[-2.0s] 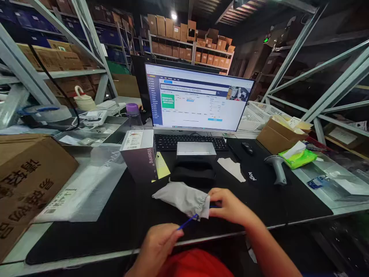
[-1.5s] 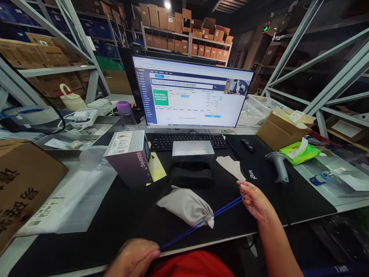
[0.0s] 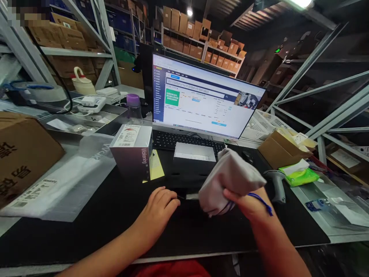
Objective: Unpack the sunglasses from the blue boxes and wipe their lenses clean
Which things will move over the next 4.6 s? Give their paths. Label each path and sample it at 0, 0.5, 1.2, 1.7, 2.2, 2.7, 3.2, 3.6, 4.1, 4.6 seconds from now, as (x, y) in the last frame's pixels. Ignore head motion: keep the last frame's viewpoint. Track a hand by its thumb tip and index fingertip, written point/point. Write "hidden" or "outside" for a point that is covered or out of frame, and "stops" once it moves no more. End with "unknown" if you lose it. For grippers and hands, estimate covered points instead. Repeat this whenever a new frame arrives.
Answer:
grey drawstring pouch: (228, 182) (172, 189) (182, 201) (189, 202) (195, 198) hidden hidden hidden hidden hidden
black zippered sunglasses case: (186, 194) (180, 199) (182, 208) (189, 206) (195, 204) (196, 203) (193, 215) (197, 174) (197, 190) (215, 204)
left hand: (166, 208)/(179, 206) (162, 224)/(175, 224) (172, 220)/(167, 207) (179, 217)/(185, 196) (183, 210)/(190, 181) (184, 213)/(193, 188) (181, 219)/(187, 190) (192, 201)/(186, 167) (177, 207)/(192, 171) (185, 212)/(204, 178)
right hand: (222, 189)/(228, 172) (185, 189)/(180, 186) (197, 207)/(190, 191) (198, 234)/(195, 207) (212, 218)/(207, 194) (224, 211)/(219, 216) (180, 200)/(180, 206) (200, 204)/(194, 214) (236, 161)/(233, 171) (229, 206)/(224, 172)

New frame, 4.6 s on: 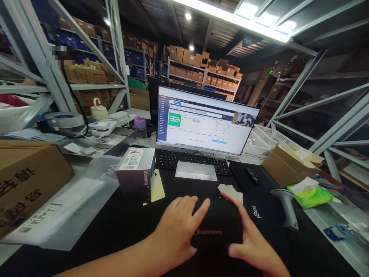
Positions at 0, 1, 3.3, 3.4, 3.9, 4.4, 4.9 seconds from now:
black zippered sunglasses case: (216, 229) (250, 227) (221, 206) (219, 211) (216, 225) (222, 212) (204, 224)
white inner box tray: (196, 172) (197, 225) (215, 212) (213, 217) (211, 228) (212, 221) (202, 232)
box sleeve with sunglasses print: (137, 174) (137, 174) (143, 176) (145, 178) (146, 181) (152, 181) (155, 188)
left hand: (186, 238)/(204, 199) (181, 244)/(187, 250) (120, 171)/(126, 169) (123, 171)/(128, 170) (132, 172)/(136, 169) (128, 173)/(134, 169) (137, 177)/(137, 175)
right hand: (230, 231)/(224, 192) (274, 223)/(276, 207) (222, 224)/(240, 222) (219, 230)/(236, 229) (221, 252)/(232, 249) (231, 250)/(250, 221) (221, 264)/(217, 236)

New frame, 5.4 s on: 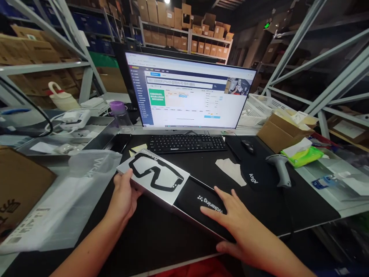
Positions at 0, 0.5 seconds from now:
left hand: (132, 170)/(132, 167) (138, 172)/(139, 170)
right hand: (218, 246)/(201, 209) (201, 232)/(195, 194)

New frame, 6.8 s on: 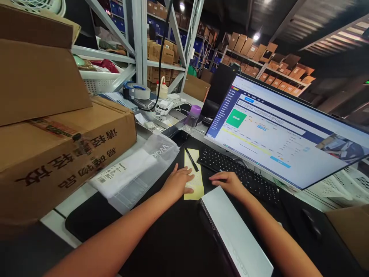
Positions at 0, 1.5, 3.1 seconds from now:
box sleeve with sunglasses print: (234, 235) (234, 235) outside
left hand: (193, 191)/(196, 178) (193, 186)/(193, 177) outside/(248, 271)
right hand: (212, 183)/(209, 179) (201, 181)/(203, 180) unknown

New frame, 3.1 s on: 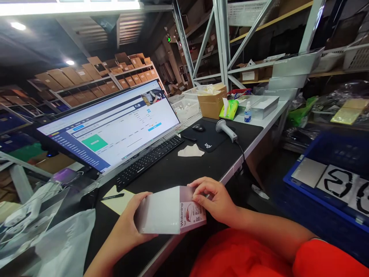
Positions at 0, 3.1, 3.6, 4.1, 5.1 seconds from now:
frosted plastic bag with label: (58, 248) (54, 251) (163, 198) (356, 230) outside
left hand: (154, 226)/(150, 195) outside (137, 218)/(132, 222) outside/(313, 258) outside

